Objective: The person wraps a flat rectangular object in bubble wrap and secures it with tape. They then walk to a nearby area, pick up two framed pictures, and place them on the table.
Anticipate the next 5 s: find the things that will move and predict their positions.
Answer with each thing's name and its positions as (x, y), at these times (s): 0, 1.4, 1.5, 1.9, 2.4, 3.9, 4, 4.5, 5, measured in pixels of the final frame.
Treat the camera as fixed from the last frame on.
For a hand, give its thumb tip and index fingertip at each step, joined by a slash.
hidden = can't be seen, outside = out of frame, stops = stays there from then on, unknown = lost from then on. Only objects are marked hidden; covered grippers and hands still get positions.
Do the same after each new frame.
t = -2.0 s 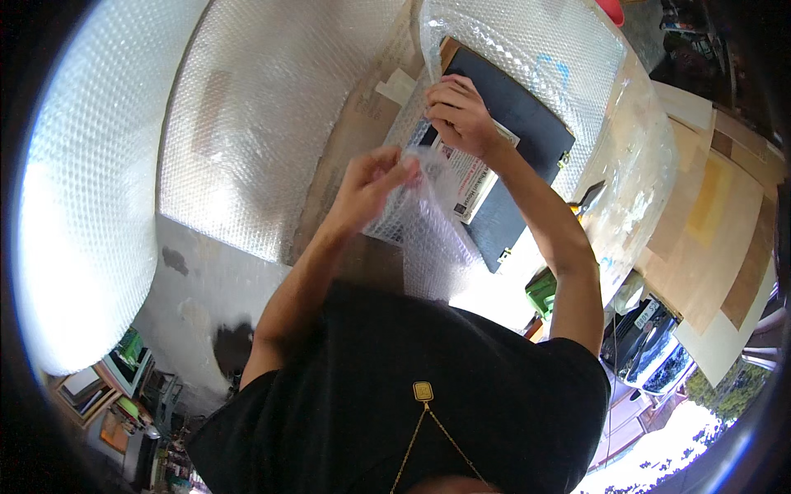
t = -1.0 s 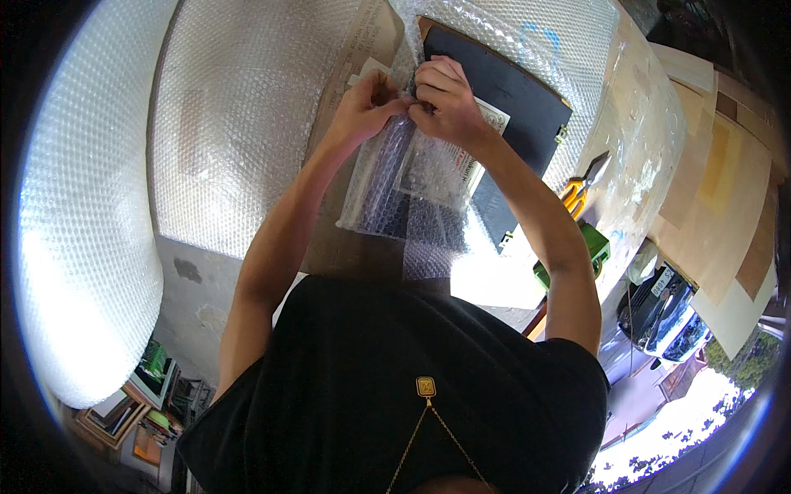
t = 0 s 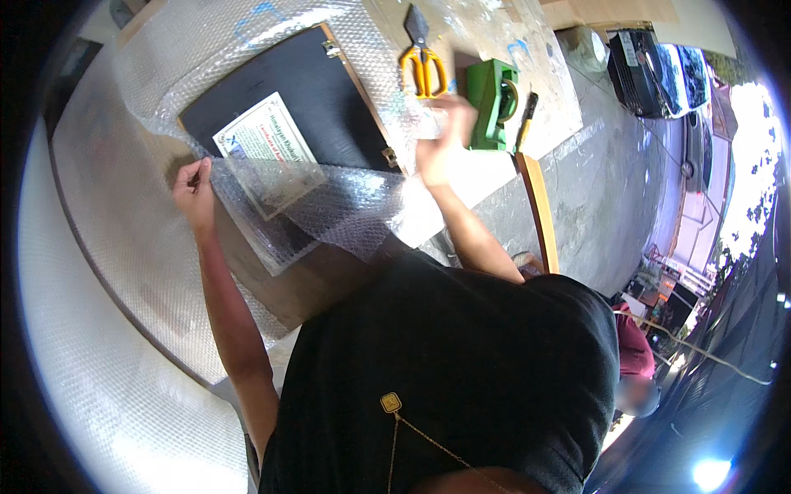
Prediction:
cut sheet of bubble wrap: (297, 167) (293, 155) (282, 164) (279, 164) (281, 164) (307, 186) (306, 188) (308, 188) (316, 198)
small piece of masking tape: hidden (232, 165) (217, 164) (215, 162) (212, 156) hidden hidden hidden hidden
left hand: (205, 162)/(205, 165) (218, 148)/(217, 150) (217, 151)/(216, 149) (214, 153)/(218, 147) (211, 165)/(205, 159) (377, 169)/(376, 155) (382, 166)/(377, 155) (395, 169)/(392, 136) (388, 159)/(393, 122)
right hand: (413, 118)/(429, 104) (244, 172)/(234, 163) (227, 169)/(221, 159) (223, 163)/(217, 157) (221, 162)/(197, 142) (387, 175)/(400, 167) (386, 188)/(399, 181) (395, 207)/(404, 205) (372, 232)/(388, 217)

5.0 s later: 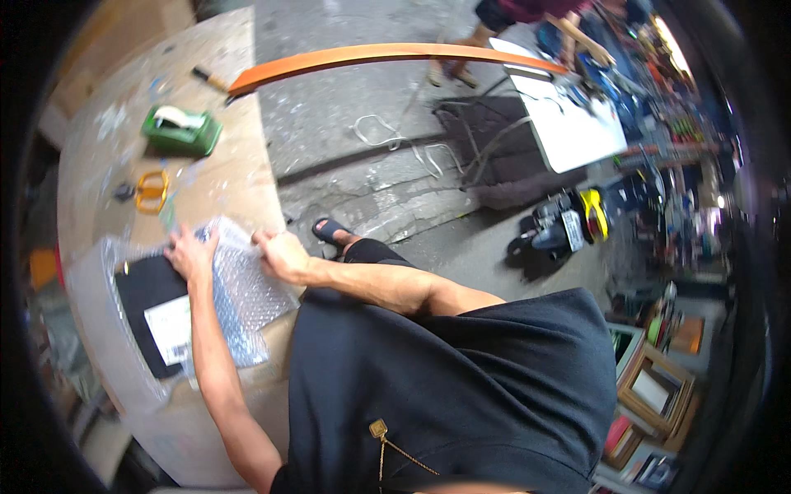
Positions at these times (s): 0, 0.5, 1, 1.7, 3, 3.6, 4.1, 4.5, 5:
cut sheet of bubble wrap: (222, 303) (227, 302) (210, 297) (188, 304) (186, 299) (175, 289) (176, 289) (183, 292) (192, 288)
left hand: (209, 231)/(181, 223) (210, 229)/(180, 219) (219, 229)/(190, 220) (225, 207)/(202, 194) (173, 240)/(168, 238) (148, 260)/(148, 255) (150, 261)/(149, 265) (150, 261)/(146, 273) (154, 241)/(149, 261)
right hand: (268, 259)/(257, 241) (277, 279)/(272, 266) (284, 310)/(287, 298) (269, 278)/(262, 242) (164, 239)/(154, 241) (148, 232)/(141, 237) (150, 237)/(146, 236) (157, 241)/(154, 242) (163, 243)/(157, 245)

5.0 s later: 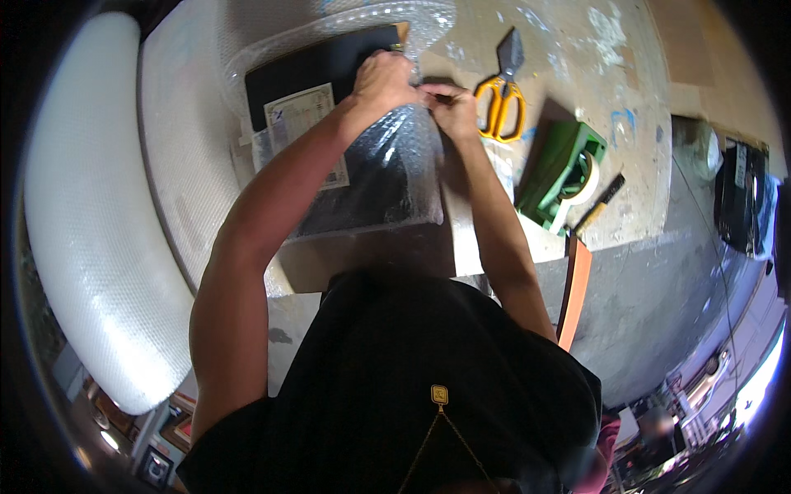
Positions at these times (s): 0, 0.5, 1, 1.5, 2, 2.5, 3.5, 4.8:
cut sheet of bubble wrap: (358, 146) (364, 143) (361, 149) (361, 145) (355, 145) (354, 145) (351, 138) (344, 130)
small piece of masking tape: hidden hidden (554, 233) (498, 223) (428, 87) (426, 95) (431, 92) (424, 94)
left hand: (425, 94)/(400, 80) (413, 89)/(404, 64) (414, 87)/(405, 63) (418, 87)/(404, 66) (420, 87)/(405, 66) (417, 94)/(428, 78) (416, 87)/(414, 80) (393, 41)/(375, 13)
right hand: (422, 96)/(421, 87) (529, 175)/(540, 176) (562, 233)/(556, 230) (494, 221)/(498, 221) (421, 100)/(425, 98) (423, 103)/(428, 101) (422, 99)/(424, 101) (418, 104)/(417, 108)

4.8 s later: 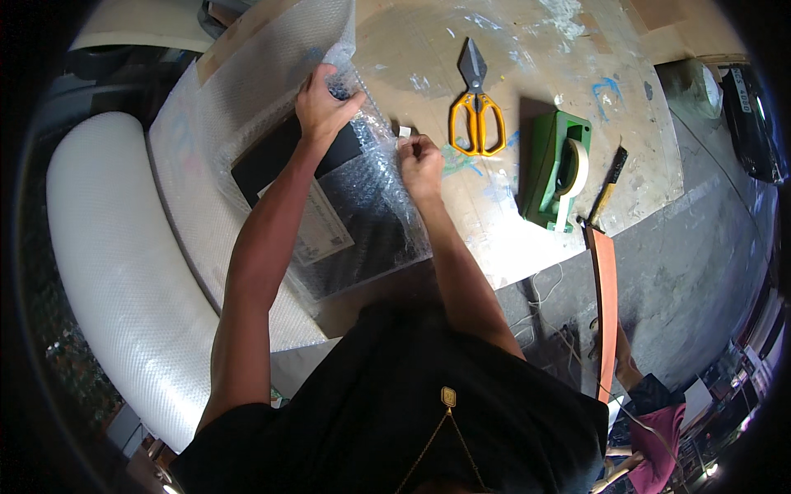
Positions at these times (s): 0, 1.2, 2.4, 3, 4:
black rectangular picture frame with white label: (334, 191) (328, 262) (349, 230) (355, 234) (365, 228)
cut sheet of bubble wrap: (340, 185) (324, 257) (332, 266) (346, 249) (356, 239)
left hand: (357, 91)/(333, 71) (355, 169)/(341, 147) (283, 256)/(279, 252) (304, 299)/(315, 303) (324, 305)/(335, 310)
right hand: (401, 142)/(403, 146) (393, 228)/(379, 235) (440, 254)/(444, 250) (440, 244)/(443, 247) (559, 206)/(561, 194)

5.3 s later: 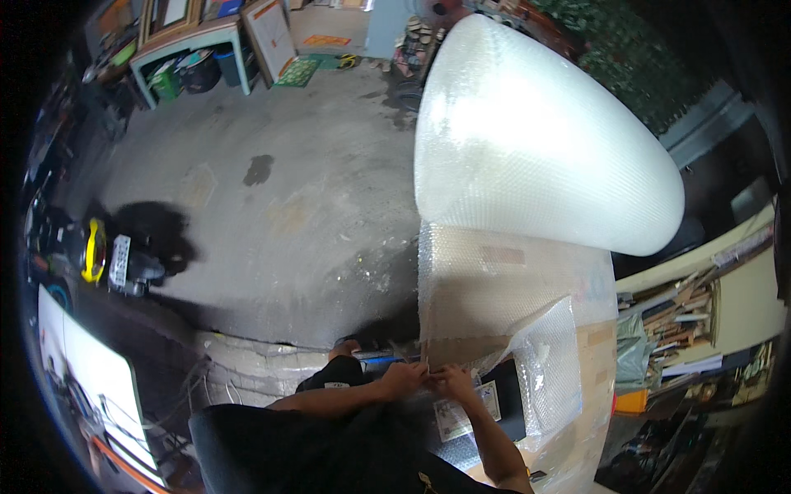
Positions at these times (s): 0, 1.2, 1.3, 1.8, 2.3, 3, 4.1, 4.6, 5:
cut sheet of bubble wrap: (513, 395) (506, 392) (509, 396) (448, 328) hidden hidden hidden hidden hidden
black and red pedestal fan: hidden (443, 25) (443, 25) (443, 25) (443, 25) (446, 28) (450, 24) (457, 42) (460, 46)
left hand: (425, 378)/(419, 373) (429, 381)/(423, 381) (431, 379)/(427, 376) (330, 175)/(332, 181) outside (455, 23)/(458, 27) (454, 26)/(459, 31) (463, 25)/(469, 29) (471, 22)/(477, 26)
right hand: (428, 386)/(428, 379) (434, 383)/(441, 372) (436, 380)/(446, 371) (357, 263)/(364, 266) (388, 120)/(394, 126) (425, 15)/(450, 26) (431, 13)/(451, 26) (413, 22)/(426, 35) (358, 47)/(349, 59)

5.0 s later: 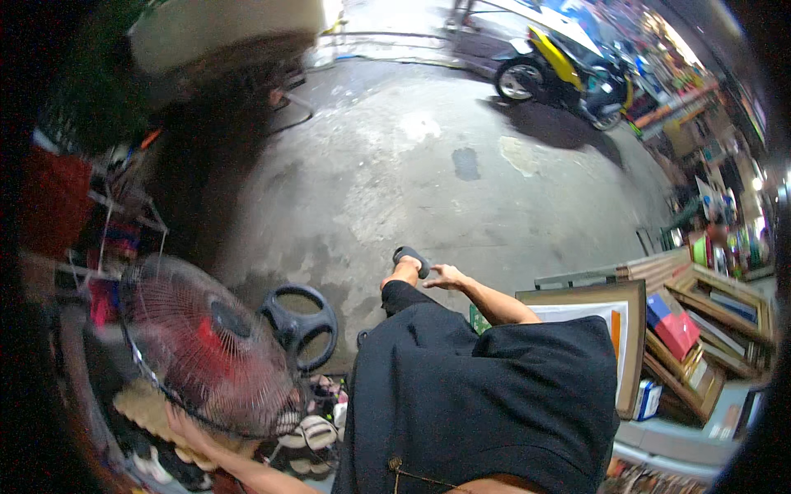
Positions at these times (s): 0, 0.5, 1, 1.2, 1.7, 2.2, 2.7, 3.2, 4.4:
black and red pedestal fan: (210, 346) (224, 312) hidden hidden hidden hidden hidden hidden hidden
left hand: (178, 407)/(168, 399) (190, 281)/(173, 273) (343, 165)/(327, 154) (460, 161)/(449, 149) (586, 162)/(578, 159) (602, 160)/(599, 162) (614, 171)/(611, 171) (654, 154)/(651, 155) (677, 153)/(676, 154)
right hand: (423, 289)/(430, 270) (458, 288)/(465, 280) (518, 245)/(515, 238) (553, 231)/(536, 224) (605, 189)/(597, 188) (629, 198)/(624, 202) (655, 194)/(652, 197) (674, 187)/(671, 191) (692, 171)/(690, 174)

